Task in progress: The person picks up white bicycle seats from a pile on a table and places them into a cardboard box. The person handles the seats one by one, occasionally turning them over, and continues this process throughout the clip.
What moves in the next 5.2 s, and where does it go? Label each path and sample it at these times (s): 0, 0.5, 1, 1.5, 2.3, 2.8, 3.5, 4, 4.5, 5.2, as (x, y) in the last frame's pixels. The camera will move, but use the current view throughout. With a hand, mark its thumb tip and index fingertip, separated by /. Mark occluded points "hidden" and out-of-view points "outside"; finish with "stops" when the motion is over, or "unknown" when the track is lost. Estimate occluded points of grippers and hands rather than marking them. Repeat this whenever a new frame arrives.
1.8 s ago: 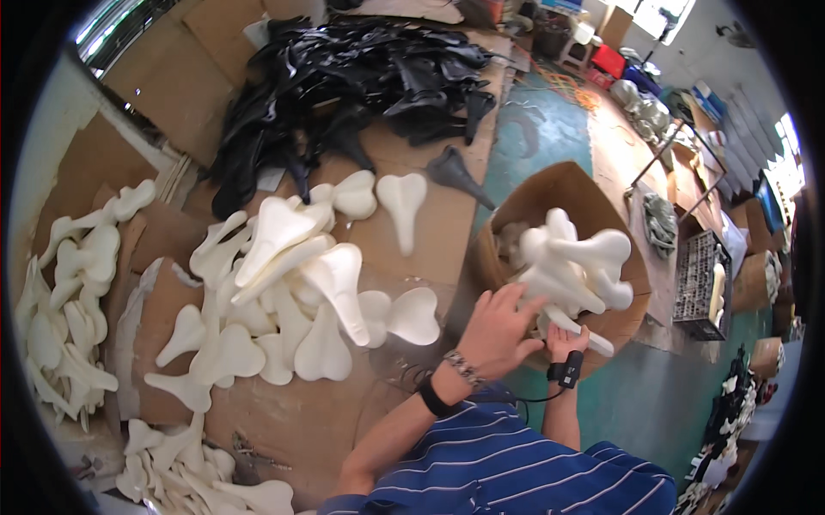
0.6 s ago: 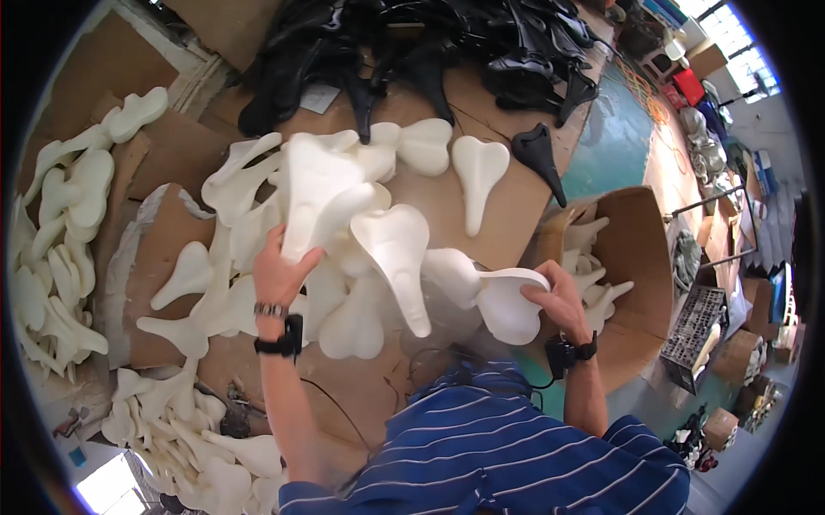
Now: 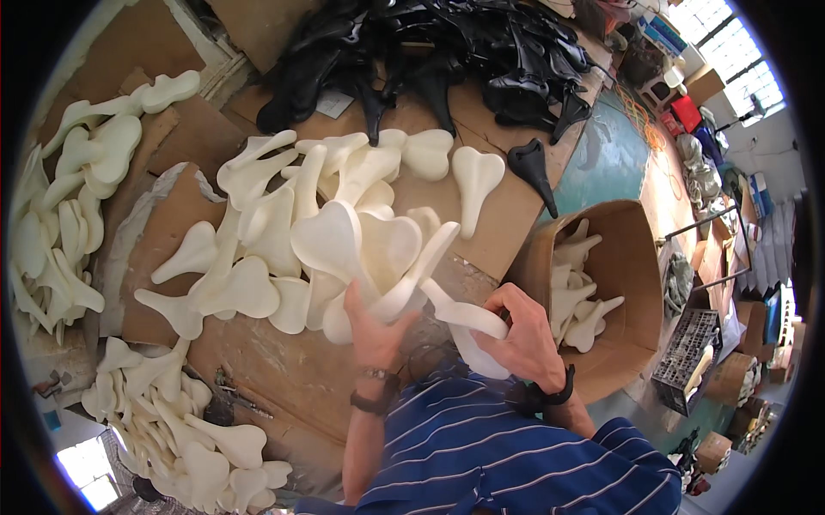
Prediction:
white foam bicycle seat: (474, 332) (511, 338) (453, 250) (399, 255) (558, 261) hidden hidden hidden hidden hidden
white foam bicycle seat: (410, 277) (415, 282) (364, 268) (349, 273) (488, 275) (628, 286) hidden hidden hidden hidden
white foam bicycle seat: (387, 251) (387, 251) (387, 251) (381, 241) (537, 242) hidden hidden hidden hidden hidden
white foam bicycle seat: (476, 180) (476, 180) (476, 180) (476, 180) (476, 180) (476, 180) (477, 144) (439, 168) (556, 229) hidden
bunch of white foam bicycle seats: hidden hidden hidden hidden hidden (361, 174) (361, 174) (369, 176) (450, 232) hidden
left hand: (409, 311)/(359, 282) (399, 304)/(386, 296) (350, 293)/(320, 284) (343, 275)/(325, 261) (525, 334)/(491, 275) (497, 295)/(488, 250) (369, 192)/(351, 151) (369, 214)/(361, 180) (471, 310)/(465, 270) (271, 284)/(246, 295)
right hand: (479, 333)/(493, 315) (529, 331)/(541, 316) (479, 258)/(476, 255) (408, 264)/(407, 265) (524, 300)/(510, 280) (556, 293)/(542, 283) (458, 177)/(466, 173) (415, 195)/(416, 191) (508, 276)/(505, 255) (452, 238)/(452, 235)

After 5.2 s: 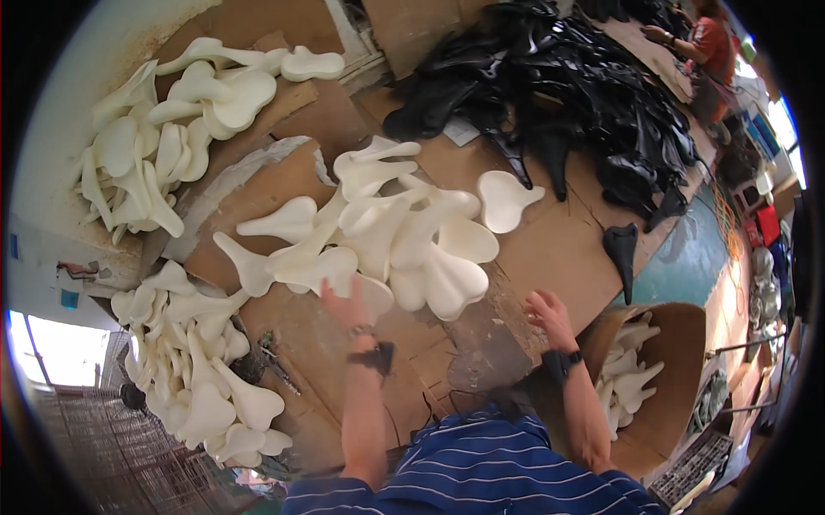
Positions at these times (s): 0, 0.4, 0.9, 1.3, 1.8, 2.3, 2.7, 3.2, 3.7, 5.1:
large open cardboard box: (638, 384) (638, 384) (638, 384) (638, 384) (638, 384) (638, 384) (638, 384) (634, 391) (622, 401) (615, 386)
white foam bicycle seat: (322, 270) (335, 280) (354, 287) (348, 313) (389, 308) (634, 366) (634, 409) (634, 409) hidden hidden
white foam bicycle seat: (451, 281) (452, 275) (430, 282) (449, 283) (485, 295) (609, 429) hidden hidden hidden hidden
left hand: (357, 279)/(327, 279) (341, 288)/(337, 287) (368, 306)/(364, 295) (364, 333)/(354, 321) (395, 337)/(383, 320) (600, 403)/(617, 364) (548, 383)/(558, 356) (427, 327)/(427, 312) (423, 332)/(425, 319) (376, 280)/(367, 268)
right hand: (536, 297)/(536, 293) (465, 282)/(470, 276) (447, 297)/(456, 278) (470, 289)/(483, 282) (501, 293)/(511, 278) (626, 424)/(636, 407) (596, 433)/(600, 437) (584, 389)/(593, 388) (530, 431)/(531, 432) (466, 294)/(473, 285)

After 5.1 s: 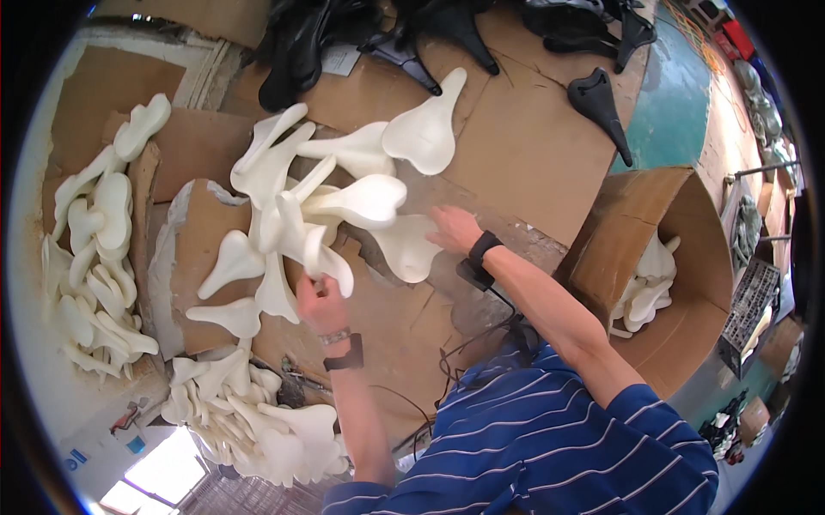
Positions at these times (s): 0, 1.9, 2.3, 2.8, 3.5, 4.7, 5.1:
bunch of white foam bicycle seats: (342, 219) (380, 272) stops
left hand: (325, 277)/(311, 270) (345, 243)/(343, 220) (318, 247)/(313, 221) (310, 254)/(299, 230) (301, 247)/(290, 233) (235, 263)/(210, 278) (242, 259)/(251, 255)
right hand: (430, 231)/(434, 216) (391, 219)/(394, 202) (366, 227)/(376, 213) (362, 214)/(363, 199) (364, 210)/(371, 189) (307, 148)/(269, 141) (320, 199)/(298, 197)

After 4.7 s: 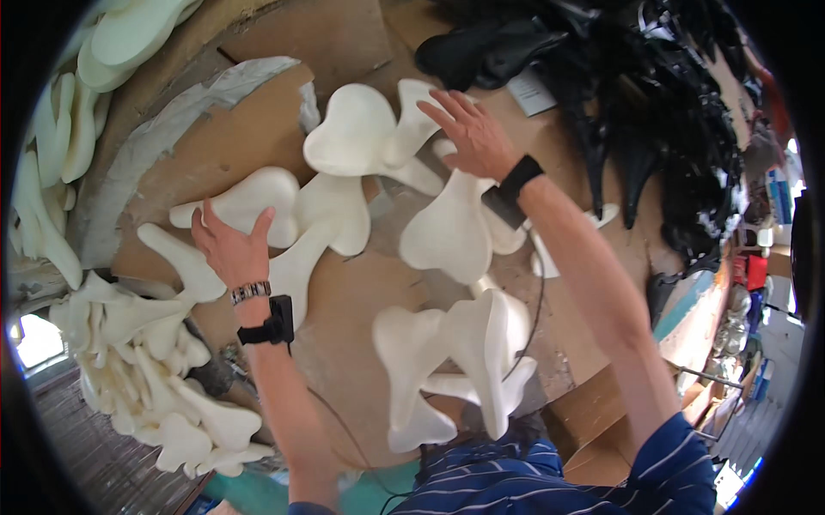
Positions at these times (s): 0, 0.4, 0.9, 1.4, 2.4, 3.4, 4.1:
white foam bicycle seat: (251, 202) (255, 196) (344, 355) (350, 314) hidden hidden hidden
white foam bicycle seat: (191, 267) (191, 267) (191, 267) (201, 261) (351, 326) (439, 357) (439, 357)
white foam bicycle seat: (557, 247) (557, 247) (557, 247) (557, 247) (557, 247) (565, 227) (526, 327)
white foam bicycle seat: (338, 209) (338, 209) (338, 209) (338, 209) (338, 209) (252, 204) (351, 269)
left hand: (255, 209)/(207, 205) (264, 207)/(269, 204) (319, 410)/(338, 347) (204, 244)/(173, 261) (296, 293)/(305, 284) (222, 255)/(215, 232) (307, 273)/(298, 242)
right hand: (448, 150)/(424, 105) (442, 227)/(421, 206) (528, 354)/(525, 321) (505, 301)/(514, 271) (445, 347)/(442, 304) (569, 244)/(565, 239) (553, 347)/(546, 304)

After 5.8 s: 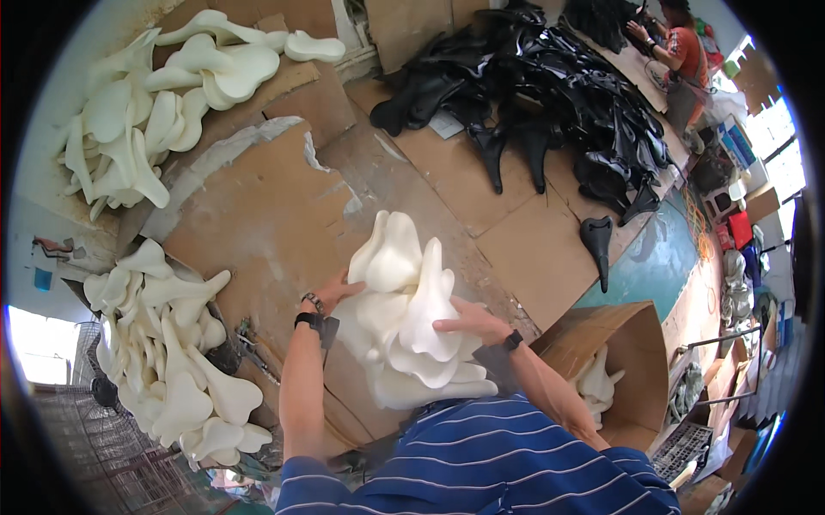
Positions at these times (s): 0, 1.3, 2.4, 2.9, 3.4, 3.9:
white foam bicycle seat: (429, 315) (707, 438) hidden hidden hidden hidden
white foam bicycle seat: (387, 255) (705, 286) hidden hidden hidden hidden
bunch of white foam bicycle seats: (406, 335) (646, 407) (592, 397) hidden hidden hidden
white foam bicycle seat: hidden hidden (362, 338) (362, 340) (333, 352) (412, 359)
white foam bicycle seat: hidden hidden (461, 333) (450, 277) (473, 342) (470, 359)
white foam bicycle seat: hidden hidden (451, 275) (422, 273) (434, 344) (443, 376)
white foam bicycle seat: hidden hidden (440, 375) (440, 375) (440, 375) (441, 414)
left hand: (364, 284)/(360, 267) (678, 346)/(673, 230) (390, 354)/(343, 341) (387, 359)/(364, 356) (362, 376)/(351, 362) (413, 382)/(427, 369)
right hand: (437, 325)/(434, 301) (657, 408)/(697, 362) (483, 333)/(489, 308) (473, 286)/(475, 286) (490, 354)/(478, 336) (486, 373)/(477, 367)

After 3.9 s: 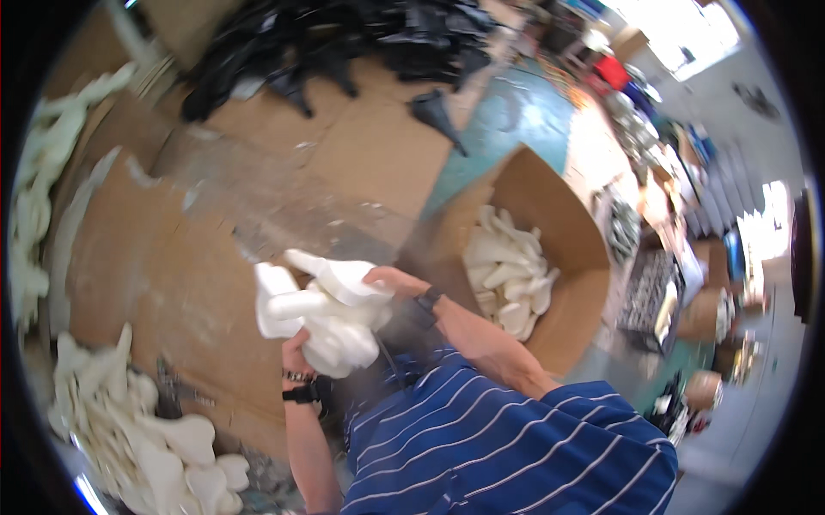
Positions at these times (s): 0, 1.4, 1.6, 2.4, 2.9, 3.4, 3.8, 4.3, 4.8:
large open cardboard box: (516, 260) (535, 249) (517, 285) (506, 286) (519, 256) (504, 255) outside stops
left hand: (301, 328)/(313, 310) (301, 389)/(292, 376) (300, 430)/(291, 422) (300, 386)/(292, 373) (296, 394)/(286, 383) (284, 396)/(275, 386) (255, 416)/(249, 406) (213, 464)/(207, 467) (208, 491)/(226, 493)
right hand: (366, 283)/(357, 283) (522, 294)/(528, 299) (453, 375)/(458, 373) (448, 376)/(448, 363) (478, 312)/(483, 314) (467, 318)/(473, 314) (458, 338)/(466, 331) (381, 298)/(394, 295) (326, 326)/(335, 319)

